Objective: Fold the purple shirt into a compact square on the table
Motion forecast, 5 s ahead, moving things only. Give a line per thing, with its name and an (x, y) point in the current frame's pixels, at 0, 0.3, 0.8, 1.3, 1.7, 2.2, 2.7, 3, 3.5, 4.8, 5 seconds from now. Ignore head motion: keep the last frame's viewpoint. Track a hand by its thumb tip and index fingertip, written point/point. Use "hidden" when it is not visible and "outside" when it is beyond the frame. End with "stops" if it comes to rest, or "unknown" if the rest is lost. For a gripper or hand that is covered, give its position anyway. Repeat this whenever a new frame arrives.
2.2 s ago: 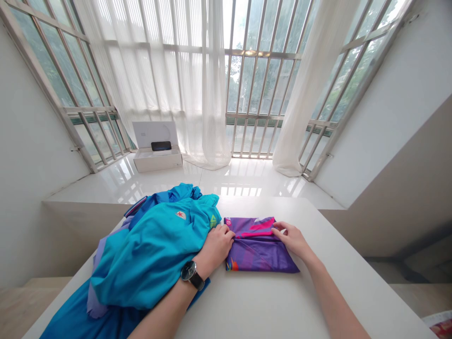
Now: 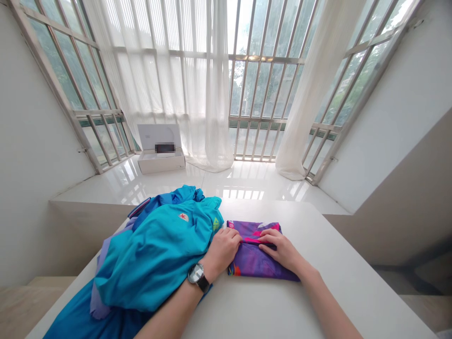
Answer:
purple patterned shirt: (257, 251) (258, 252) (259, 260) stops
left hand: (240, 242)/(242, 245) (246, 249)/(249, 249) (247, 250)/(247, 248) (245, 249)/(243, 252) (246, 251)/(243, 253) (245, 250)/(246, 250) (245, 251)/(243, 251) (244, 251)/(243, 242) (241, 247)/(238, 250) (243, 256)/(243, 256) (239, 257)/(244, 257)
right hand: (260, 245)/(258, 244) (261, 245)/(259, 246) (261, 251)/(264, 253) (257, 253)/(258, 254) (257, 252)/(259, 257) (258, 253)/(260, 255) (258, 245)/(266, 229) (258, 245)/(267, 228) (258, 243)/(260, 228) (259, 243)/(256, 232) (259, 244)/(256, 235)

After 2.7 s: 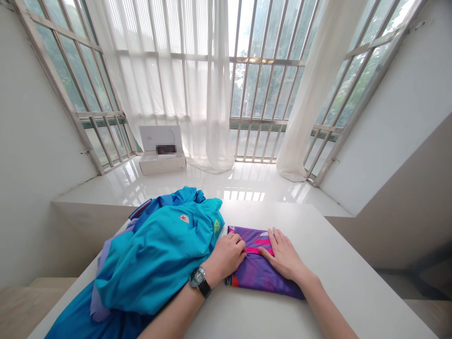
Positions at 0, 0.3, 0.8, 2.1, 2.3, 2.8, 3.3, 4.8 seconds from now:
left hand: (246, 253)/(244, 253) (245, 253)/(244, 244) (242, 249)/(239, 252) (244, 258)/(244, 258) (240, 260)/(245, 260) (259, 292)/(249, 268) (245, 288)/(254, 259) (255, 277)/(255, 250)
right hand: (259, 247)/(268, 230) (259, 247)/(268, 230) (259, 245)/(261, 230) (260, 245)/(257, 234) (260, 246)/(257, 237) (261, 247)/(256, 240) (260, 246)/(255, 241) (257, 253)/(250, 243)

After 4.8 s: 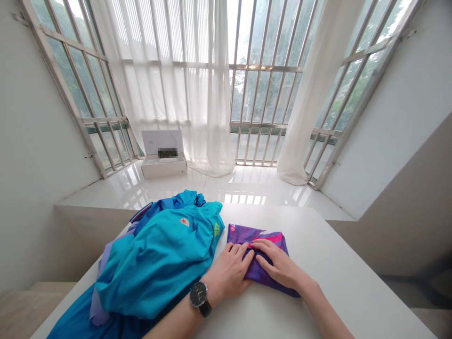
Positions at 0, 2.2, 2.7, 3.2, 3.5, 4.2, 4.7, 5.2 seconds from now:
purple patterned shirt: (257, 260) (287, 301) (280, 296) (273, 292) (274, 300) stops
left hand: (255, 282)/(255, 254) (271, 289)/(281, 295) unknown
right hand: (258, 257)/(250, 247) (285, 291)/(285, 264) (324, 312)/(316, 294) (296, 301)/(286, 288) (298, 315)/(290, 288) (307, 324)/(303, 294) outside/(292, 333) outside

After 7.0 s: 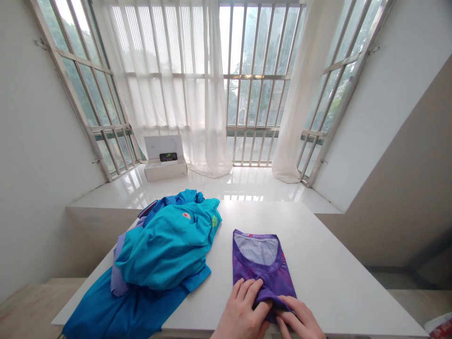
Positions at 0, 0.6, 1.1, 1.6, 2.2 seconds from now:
left hand: (269, 320)/(270, 301) (272, 322)/(268, 304) (267, 311)/(267, 308) (276, 319)/(268, 304) (256, 322)/(259, 315)

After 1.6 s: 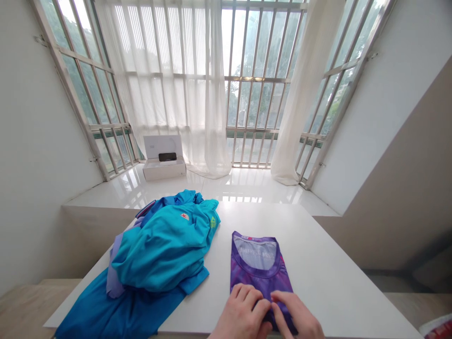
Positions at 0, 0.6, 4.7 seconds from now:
purple patterned shirt: (260, 273) (258, 274) (299, 225)
left hand: (274, 323)/(266, 307) (254, 326)/(257, 318) unknown
right hand: (272, 302)/(267, 289) (255, 294)/(265, 269) (290, 230)/(296, 222)

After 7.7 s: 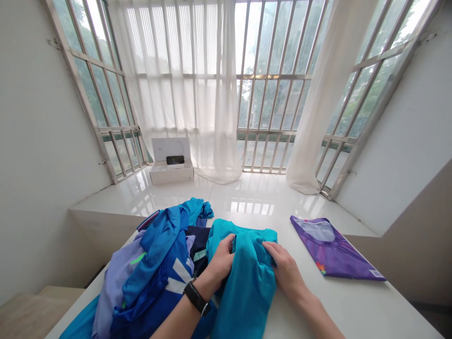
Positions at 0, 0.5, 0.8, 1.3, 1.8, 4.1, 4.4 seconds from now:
turquoise shirt: (245, 277) (246, 277) (246, 277) (248, 277) (247, 277) (249, 268) (246, 270)
left hand: (252, 251)/(247, 246) (257, 259)/(250, 249) (254, 253)/(248, 258) (255, 257)/(250, 262) (253, 252)/(248, 258) unknown
right hand: (270, 257)/(259, 245) (270, 250)/(267, 241) (271, 249)/(268, 240) (272, 249)/(268, 240) (272, 248)/(268, 240) (302, 232)/(298, 231) (293, 235)/(288, 237)

